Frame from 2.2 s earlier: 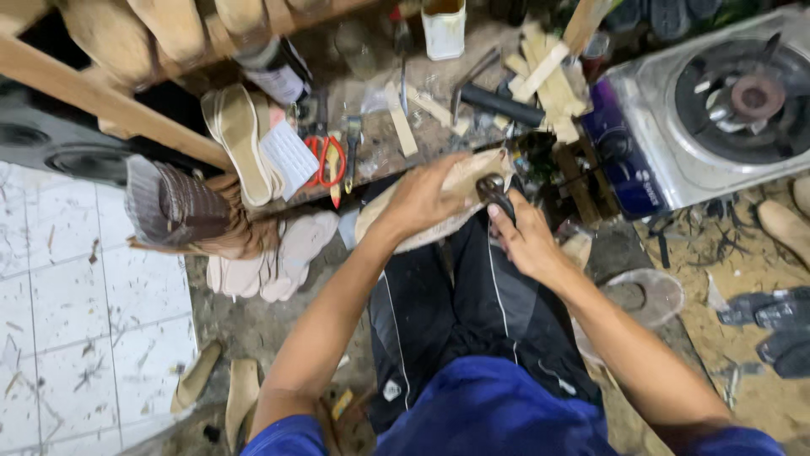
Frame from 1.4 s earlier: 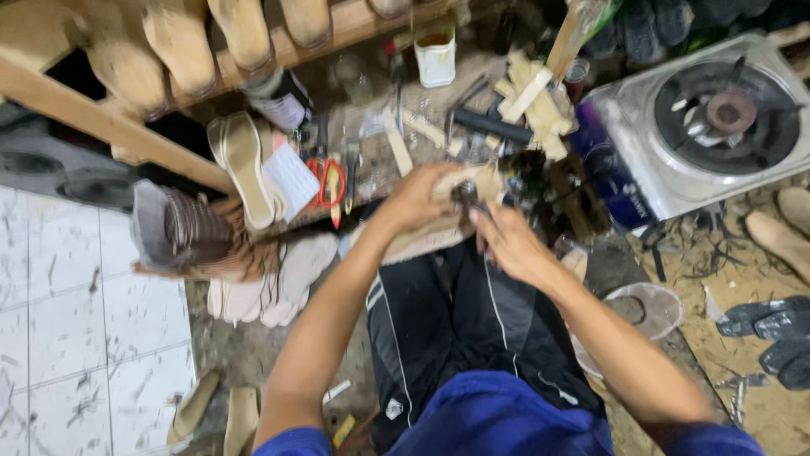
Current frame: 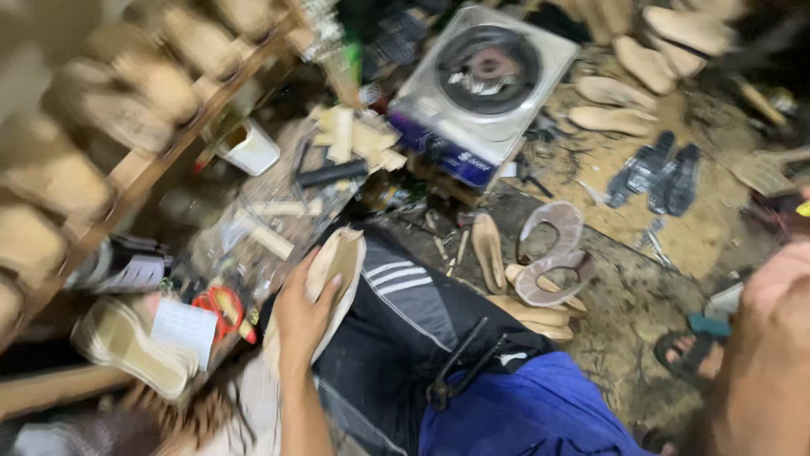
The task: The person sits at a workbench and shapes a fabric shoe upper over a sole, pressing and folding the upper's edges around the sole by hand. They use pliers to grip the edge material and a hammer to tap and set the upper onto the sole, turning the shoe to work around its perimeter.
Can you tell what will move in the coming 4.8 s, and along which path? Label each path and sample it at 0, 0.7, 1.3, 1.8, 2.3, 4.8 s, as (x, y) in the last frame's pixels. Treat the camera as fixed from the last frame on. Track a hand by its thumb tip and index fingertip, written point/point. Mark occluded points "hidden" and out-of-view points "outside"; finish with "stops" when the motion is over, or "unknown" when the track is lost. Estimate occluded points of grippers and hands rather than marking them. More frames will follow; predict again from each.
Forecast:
beige fabric shoe on a wooden last: (325, 298) (316, 290) (310, 284) stops
yellow instant noodle packet: hidden (385, 185) (141, 335) outside outside hidden
left hand: (337, 278)/(315, 250) (324, 269)/(287, 241) (176, 347)/(141, 344) outside outside unknown
right hand: (807, 223)/(799, 200) (408, 190)/(404, 178) (366, 281)/(353, 262) (373, 280)/(363, 271) (374, 280)/(365, 272) (378, 279)/(372, 273)

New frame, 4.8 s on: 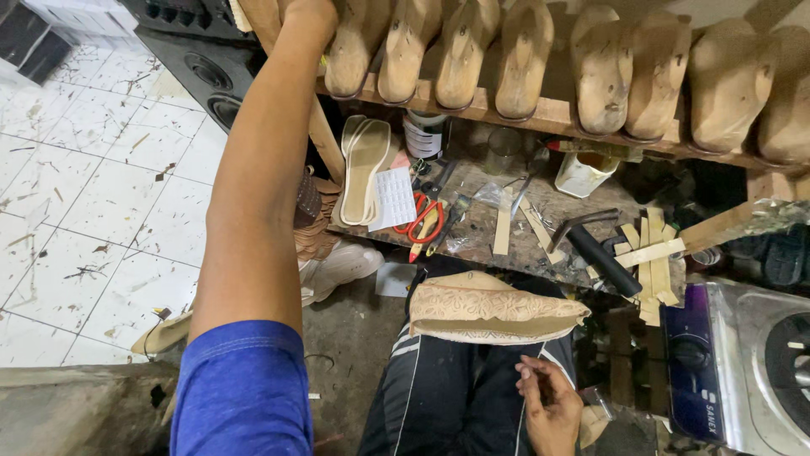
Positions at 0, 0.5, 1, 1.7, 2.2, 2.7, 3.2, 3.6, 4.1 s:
beige fabric shoe on a wooden last: (494, 310) (494, 310) (494, 310) (496, 316) (497, 288) (491, 326) (505, 347) (506, 337) (505, 321)
dark metal pliers: outside outside outside outside outside (508, 404) (487, 417) (480, 392) (460, 361)
right hand: (525, 370)/(526, 358) (524, 370)/(524, 359) (527, 368)/(527, 359) (528, 376)/(525, 366) outside (496, 431)/(496, 425) outside/(480, 434) (473, 428)/(489, 428) (460, 395)/(471, 381)

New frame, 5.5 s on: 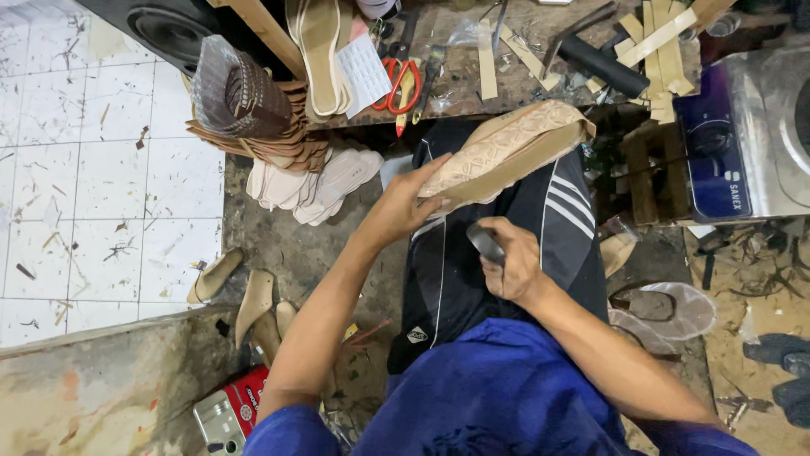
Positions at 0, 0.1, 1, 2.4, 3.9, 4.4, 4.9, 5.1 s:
beige fabric shoe on a wooden last: (509, 152) (510, 149) (526, 197) (493, 173) (470, 157) (511, 153) (517, 133) (544, 138)
dark metal pliers: (489, 247) (461, 205) (470, 297) (470, 297) (470, 297) (470, 297) (445, 301) (450, 298)
left hand: (447, 203)/(447, 154) (444, 202)/(448, 153) (434, 223)/(454, 195) (478, 206)/(485, 171) (444, 143)/(470, 138) (455, 155)/(443, 122) (525, 120)/(514, 67) (558, 127)/(569, 69)
right hand: (472, 233)/(479, 219) (467, 226)/(479, 218) (567, 175)/(560, 155) (542, 212)/(576, 169) (549, 211)/(572, 175) (585, 204)/(539, 184) (457, 308)/(456, 286) (452, 304)/(456, 289)

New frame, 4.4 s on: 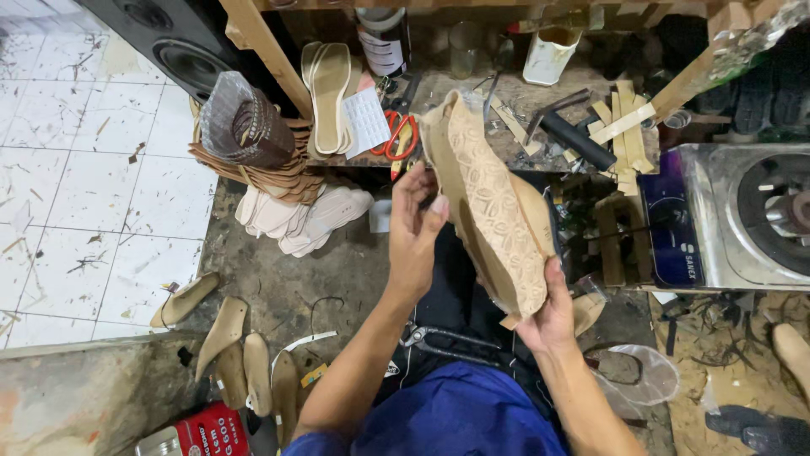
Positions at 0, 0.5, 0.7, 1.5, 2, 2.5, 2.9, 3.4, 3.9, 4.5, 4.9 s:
beige fabric shoe on a wooden last: (491, 209) (497, 193) (521, 200) (521, 194) (533, 206) (529, 220) (529, 215) (527, 218) (520, 217) (515, 213) (516, 209)
dark metal pliers: (443, 343) (420, 343) (425, 341) (597, 172) (620, 225) (614, 268) (580, 247) (601, 246) (590, 227) (574, 214) (558, 208)
left hand: (441, 206)/(433, 176) (505, 182)/(498, 136) (534, 192)/(545, 144) (535, 175)/(548, 151) (548, 217)/(565, 171) (544, 235)/(569, 192) (547, 231)/(570, 184) (553, 228)/(585, 189) (557, 222)/(582, 183) (543, 216)/(562, 175) (537, 210)/(557, 169)
right hand: (555, 262)/(515, 240) (431, 352)/(432, 329) (426, 347)/(432, 333) (559, 173)/(587, 162) (589, 238)/(604, 238) (604, 265)/(581, 262) (564, 248)/(549, 250) (583, 255)/(585, 267) (583, 251)/(602, 250) (570, 243)/(589, 232) (568, 239)/(581, 226)

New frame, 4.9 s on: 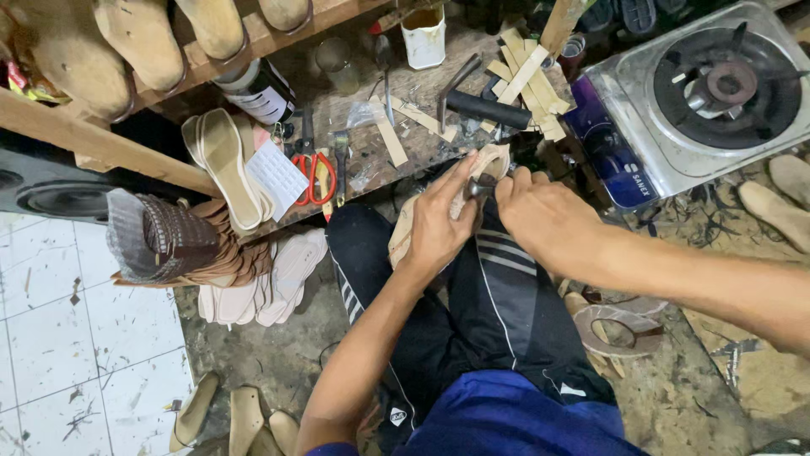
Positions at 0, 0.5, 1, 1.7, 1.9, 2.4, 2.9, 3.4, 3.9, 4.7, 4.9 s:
beige fabric shoe on a wooden last: (449, 206) (451, 209) (452, 213) (454, 217) (454, 218) stops
dark metal pliers: (489, 189) (481, 194) (495, 184) (487, 183) (496, 194) (513, 203) (514, 153) (505, 204) (500, 195) (495, 193) (496, 189)
left hand: (470, 199)/(469, 154) (464, 201)/(466, 154) (465, 183)/(465, 149) (462, 184)/(461, 148) (463, 186)/(463, 154) (464, 185)/(469, 150) (471, 199)/(472, 145) (480, 213)/(481, 156) (478, 212)/(478, 155) (471, 185)/(474, 154) (471, 186)/(473, 155)
right hand: (511, 213)/(517, 195) (522, 217)/(520, 201) (522, 202)/(524, 193) (521, 198)/(525, 180) (504, 205)/(520, 190) (513, 222)/(523, 214) (499, 174)/(512, 162) (540, 235)/(528, 216) (540, 220)/(538, 201) (529, 215)/(525, 197) (533, 214)/(536, 197)

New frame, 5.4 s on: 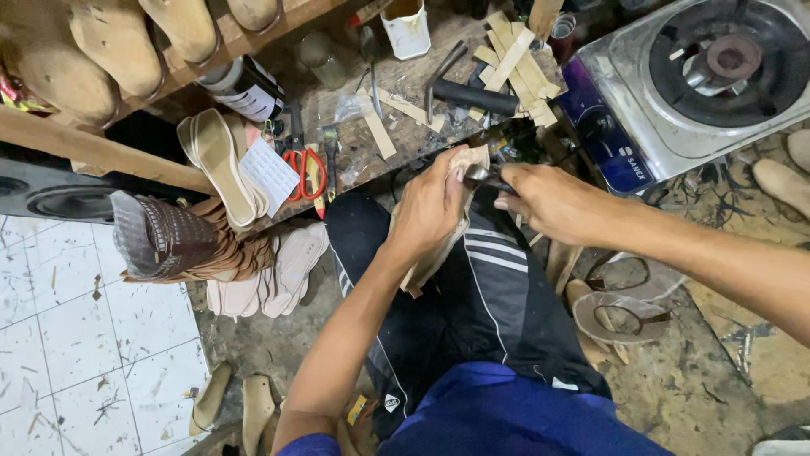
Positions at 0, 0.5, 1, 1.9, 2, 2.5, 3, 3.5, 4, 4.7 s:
beige fabric shoe on a wooden last: (443, 218) (442, 220) (441, 223) (432, 235) (431, 258) (427, 260) (435, 259) (437, 255) stops
dark metal pliers: (494, 182) (501, 184) (504, 195) (489, 357) (482, 354) stops
black-handled hammer: (470, 96) (470, 96) (470, 96) (470, 96) (470, 96) (470, 96) (460, 91) (487, 84) (501, 175) (497, 176)
long pale flat strip: (509, 61) (509, 61) (509, 61) (509, 61) (509, 61) (509, 61) (509, 61) (476, 111) (487, 91) (487, 91)
left hand: (457, 174)/(462, 145) (458, 174)/(463, 146) (461, 172)/(466, 147) (424, 168)/(428, 135) (405, 187)/(422, 172) (400, 202)/(415, 194) (407, 196)/(428, 189) stops
right hand: (511, 205)/(516, 189) (498, 207)/(510, 201) (490, 205)/(501, 214) (492, 342)/(482, 329) (483, 279)/(476, 284) (478, 218)/(472, 229) (474, 105)/(476, 81) (486, 101)/(495, 97) (474, 197)/(485, 192) (473, 196)/(482, 189)

